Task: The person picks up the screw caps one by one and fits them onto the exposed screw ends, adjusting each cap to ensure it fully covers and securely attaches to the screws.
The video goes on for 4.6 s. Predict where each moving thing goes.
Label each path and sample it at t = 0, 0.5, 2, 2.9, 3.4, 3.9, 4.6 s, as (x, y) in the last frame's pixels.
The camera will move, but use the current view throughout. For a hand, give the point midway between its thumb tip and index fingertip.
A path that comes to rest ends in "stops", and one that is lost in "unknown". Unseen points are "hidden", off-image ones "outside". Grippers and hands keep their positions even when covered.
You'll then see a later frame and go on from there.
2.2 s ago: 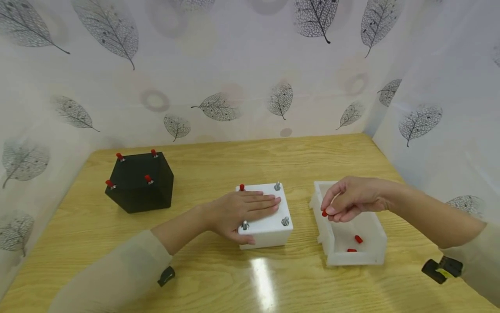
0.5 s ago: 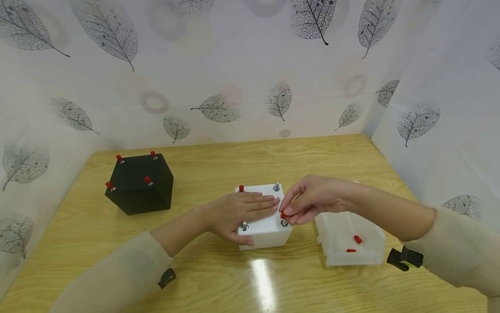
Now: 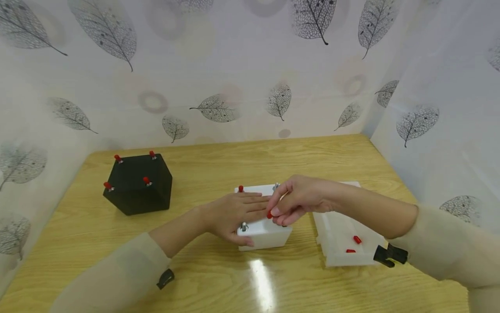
red screw cap: (270, 216) (250, 220) (244, 225) stops
right hand: (271, 214) (252, 219) (251, 221) (289, 223) (310, 227) (335, 233) (347, 226)

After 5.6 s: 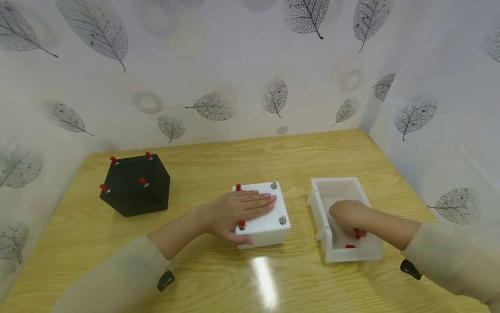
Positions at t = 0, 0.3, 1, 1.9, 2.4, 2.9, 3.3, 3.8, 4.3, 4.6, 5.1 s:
red screw cap: (358, 235) (361, 238) hidden hidden hidden (331, 219) (332, 216) (334, 208) (324, 200) (314, 196) (296, 187)
right hand: (351, 229) (349, 231) (346, 220) (330, 216) (330, 220) (330, 217) (331, 215) (333, 207) (324, 199) (314, 195) (296, 185)

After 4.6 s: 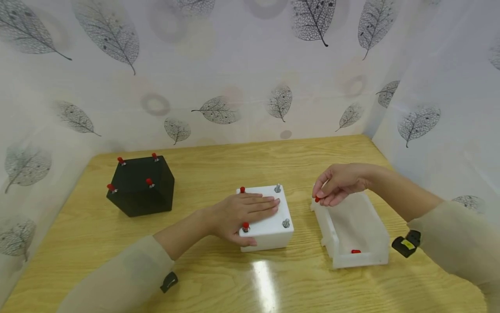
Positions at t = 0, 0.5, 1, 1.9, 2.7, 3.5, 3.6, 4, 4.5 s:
red screw cap: (318, 199) (300, 190) (289, 184) (278, 186) stops
right hand: (317, 198) (299, 189) (288, 181) (277, 184) (276, 186) (290, 184) (292, 185) (305, 193) (321, 207)

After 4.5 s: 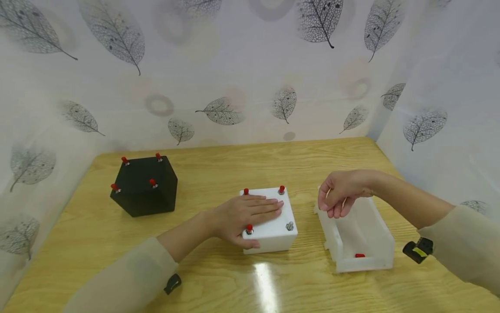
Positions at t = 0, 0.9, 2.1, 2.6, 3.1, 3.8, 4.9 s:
red screw cap: (360, 256) (360, 256) (360, 256) (363, 255) (367, 255) (375, 253) (348, 236)
right hand: (325, 210) (348, 228) (355, 253) (360, 254) (360, 250) (369, 253) (349, 232)

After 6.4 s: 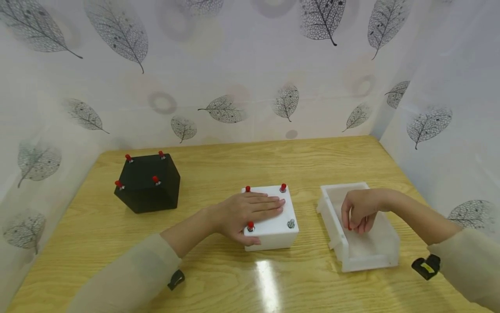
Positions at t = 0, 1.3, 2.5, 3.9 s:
red screw cap: (351, 230) (336, 209) (304, 210) (291, 223)
right hand: (350, 229) (337, 207) (304, 209) (290, 222)

